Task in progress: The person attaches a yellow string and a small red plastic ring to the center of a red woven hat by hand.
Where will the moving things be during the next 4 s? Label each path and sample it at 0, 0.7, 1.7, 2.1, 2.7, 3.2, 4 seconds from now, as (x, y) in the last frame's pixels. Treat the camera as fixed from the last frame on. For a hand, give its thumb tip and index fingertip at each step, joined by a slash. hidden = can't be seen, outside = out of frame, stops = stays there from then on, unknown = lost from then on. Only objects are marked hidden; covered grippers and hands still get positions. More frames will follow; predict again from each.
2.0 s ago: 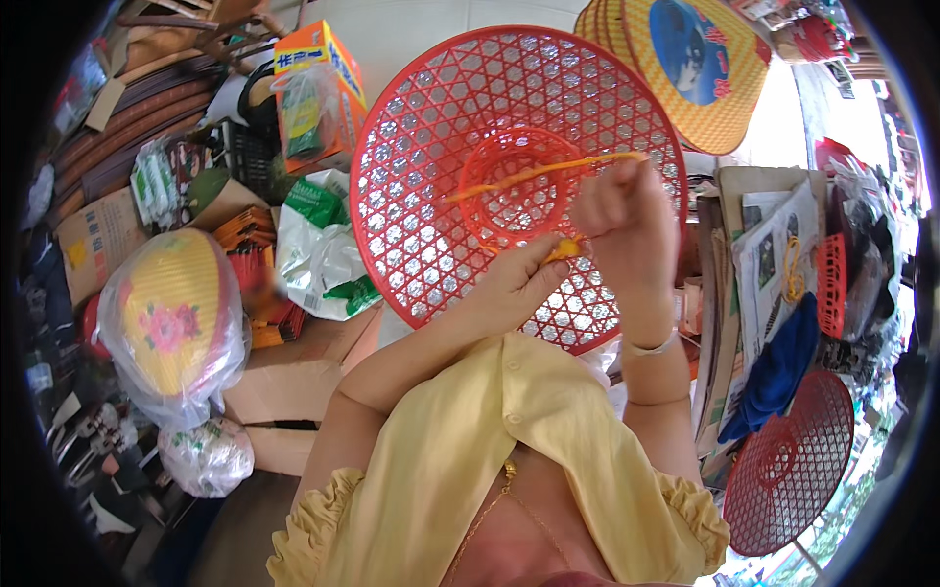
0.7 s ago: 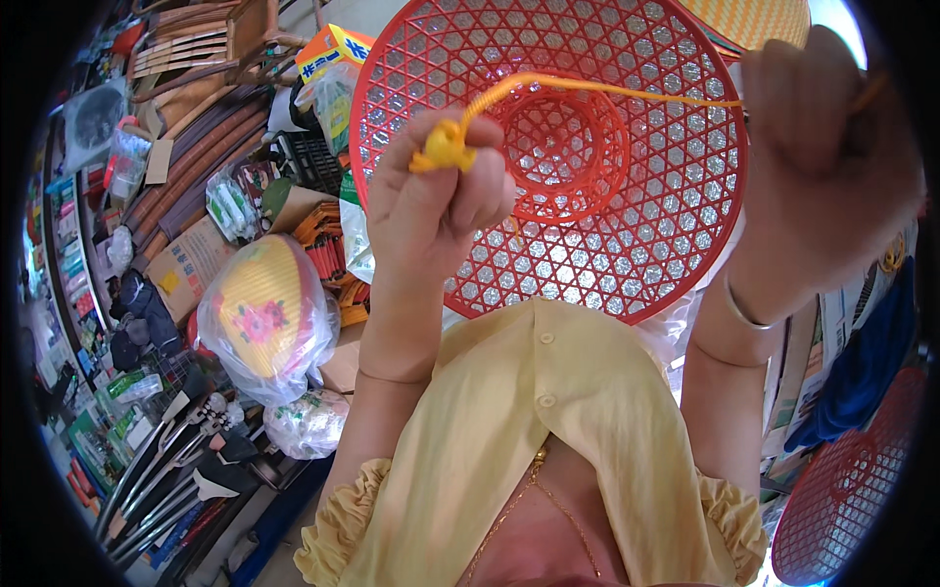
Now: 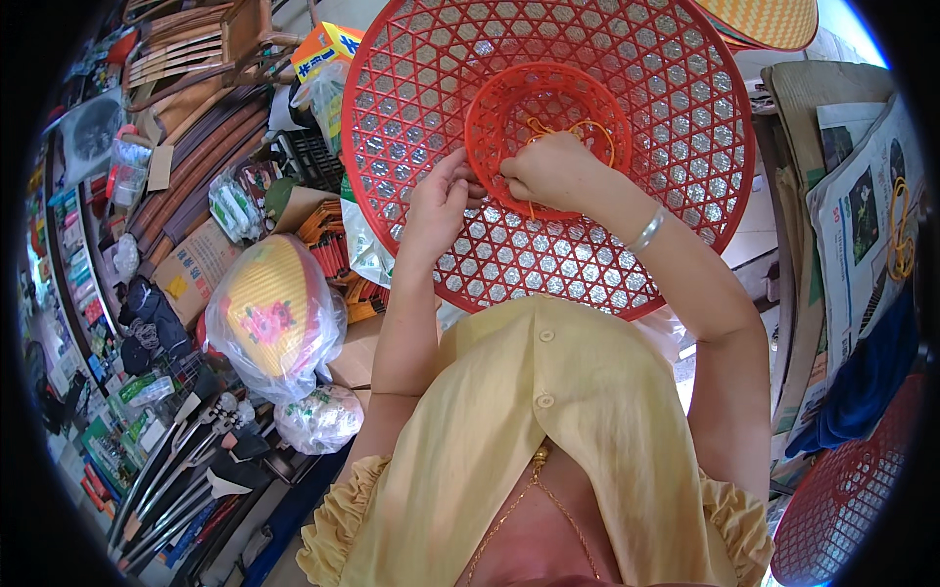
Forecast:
yellow string with toggle: (576, 132) (582, 129) (564, 142) (570, 137) (556, 136) (542, 137) (490, 107)
left hand: (463, 181)/(470, 146) (466, 184)/(474, 148) (467, 183)/(471, 150) (476, 183)/(472, 180) (481, 176)/(495, 170) (500, 184)/(504, 168) (483, 168)/(483, 165)
right hand: (513, 181)/(526, 178) (497, 182)/(508, 181) (487, 172)/(494, 167) (507, 158)/(514, 161) (512, 185)/(517, 182) (507, 191)/(509, 185) (525, 161)/(523, 141)

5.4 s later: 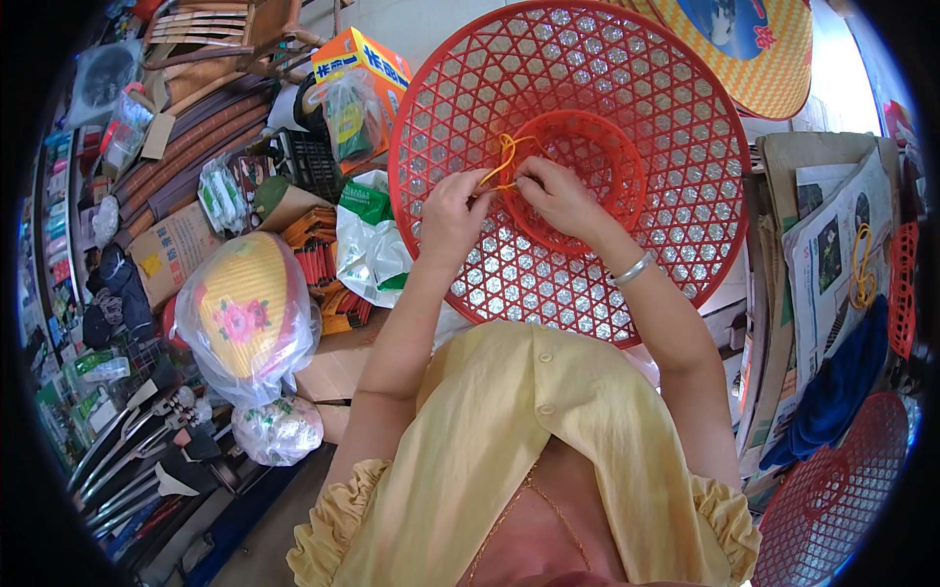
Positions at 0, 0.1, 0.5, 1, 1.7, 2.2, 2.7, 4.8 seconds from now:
red woven hat with inner ring: (570, 173) (568, 174) (569, 172) (571, 173) (569, 174) (570, 174) (570, 174) (564, 152)
left hand: (490, 196)/(484, 176) (476, 199)/(471, 185) (502, 176)/(507, 187) (508, 196)/(507, 185) (493, 188)/(481, 156) (499, 194)/(490, 164) (500, 191)/(492, 172) (522, 109)/(523, 93)
right hand: (520, 182)/(519, 179) (537, 184)/(540, 182) (525, 188)/(533, 188) (511, 189)/(510, 173) (512, 193)/(505, 180) (525, 184)/(528, 174) (520, 193)/(519, 192) unknown

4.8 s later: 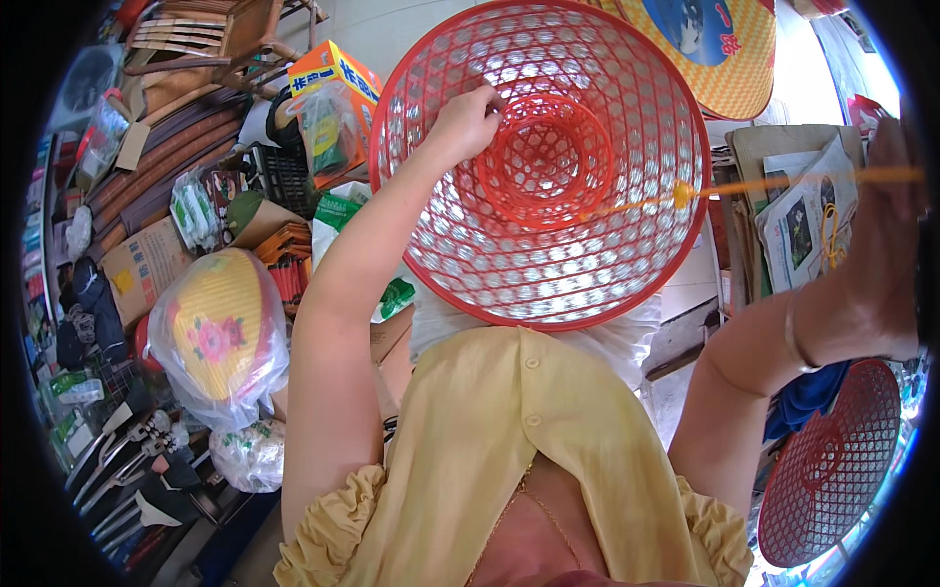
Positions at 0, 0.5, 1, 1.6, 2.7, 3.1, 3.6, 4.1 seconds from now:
red woven hat with inner ring: (540, 158) (550, 172) stops
yellow string with toggle: hidden hidden (561, 140) (547, 161) (556, 175) (548, 161) (534, 152) (527, 154)
left hand: (500, 118)/(500, 103) (484, 157)/(494, 138) (484, 136)/(496, 120) (485, 139)/(498, 126) (480, 153)/(480, 144) (480, 138)/(477, 144) (477, 137)/(481, 139) (481, 151)/(486, 132)

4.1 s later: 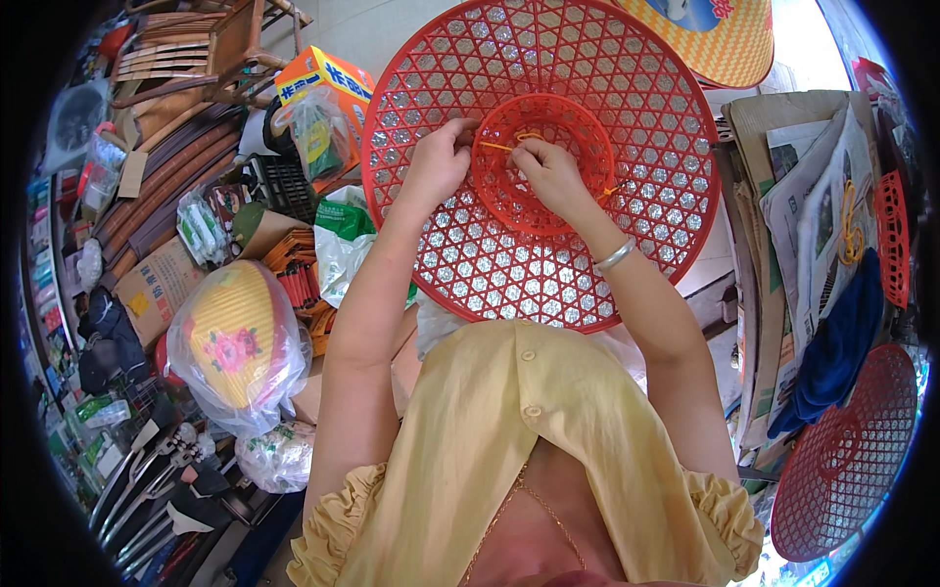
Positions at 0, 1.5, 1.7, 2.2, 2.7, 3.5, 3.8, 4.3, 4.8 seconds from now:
red woven hat with inner ring: (542, 161) (542, 163) (543, 164) (543, 162) (541, 162) (538, 183) stops
yellow string with toggle: (517, 142) (525, 144) (532, 144) (540, 142) (592, 197) (602, 204) (601, 203) (607, 201) (497, 167)
left hand: (468, 144)/(473, 123) (468, 158)/(472, 141) (461, 152)/(469, 141) (469, 150)/(473, 139) (467, 120)/(476, 106) (468, 156)/(462, 152) (463, 156)/(457, 161) (471, 152)/(483, 156) (477, 165)/(482, 156)
right hand: (515, 152)/(513, 161) (516, 168)/(515, 170) (512, 175)/(511, 176) (494, 156)/(501, 146) (505, 129)/(504, 132) (487, 172)/(491, 172) (488, 172)/(490, 171) (496, 168)/(499, 170) (506, 148)/(501, 145)

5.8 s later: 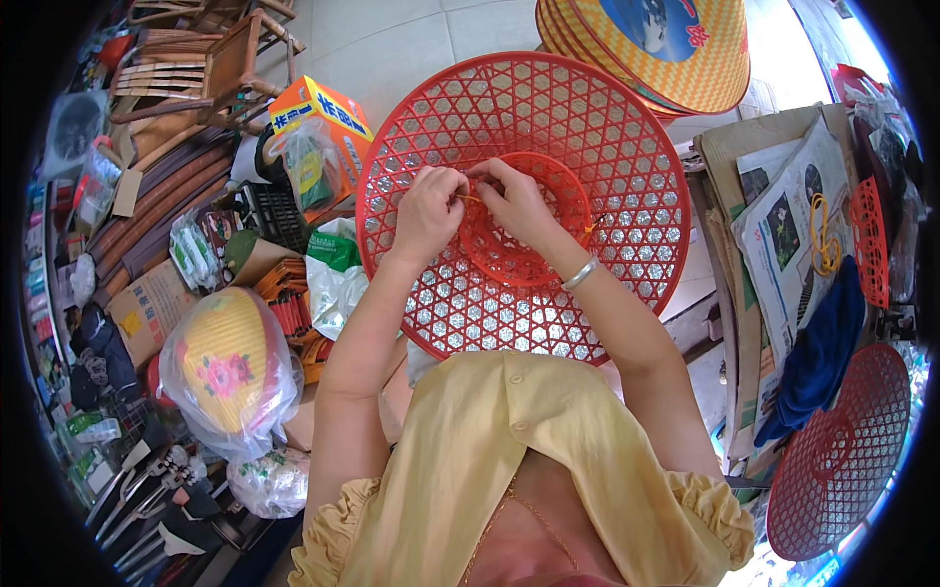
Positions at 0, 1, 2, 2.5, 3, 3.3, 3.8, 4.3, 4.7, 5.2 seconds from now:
yellow string with toggle: (470, 200) (513, 238) (494, 219) (500, 223) (491, 193) (486, 211) (588, 230) (563, 230) (498, 249) (487, 236)
left hand: (458, 197)/(461, 186) (472, 184)/(470, 176) (462, 184)/(463, 180) (470, 212)/(471, 193) (461, 211)/(463, 195) (463, 208)/(464, 197) (465, 205)/(464, 191) (456, 204)/(458, 186) (454, 202)/(457, 187) (446, 194)/(449, 189)
right hand: (479, 185)/(474, 175) (490, 194)/(486, 200) (478, 186)/(484, 173) (482, 190)/(482, 177) (475, 199)/(481, 187) (481, 194)/(484, 190) (473, 198)/(482, 191) (467, 194)/(473, 185) (466, 194)/(465, 201) (464, 193)/(463, 204)

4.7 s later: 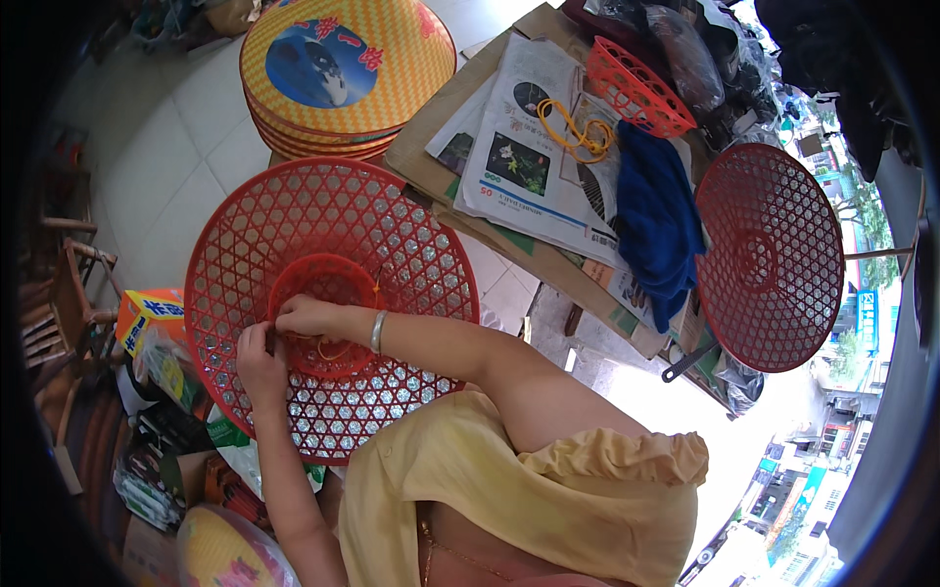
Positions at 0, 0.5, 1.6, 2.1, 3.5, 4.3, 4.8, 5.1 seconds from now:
yellow string with toggle: (332, 351) (317, 347) (320, 350) (319, 349) (360, 310) (366, 309) stops
right hand: (280, 326)/(284, 331) (278, 326)/(284, 335) (281, 319)/(284, 326) (280, 323)/(286, 331) (280, 332)/(273, 312) (275, 329)/(273, 320) (278, 322)/(279, 317) (285, 331)/(288, 324)

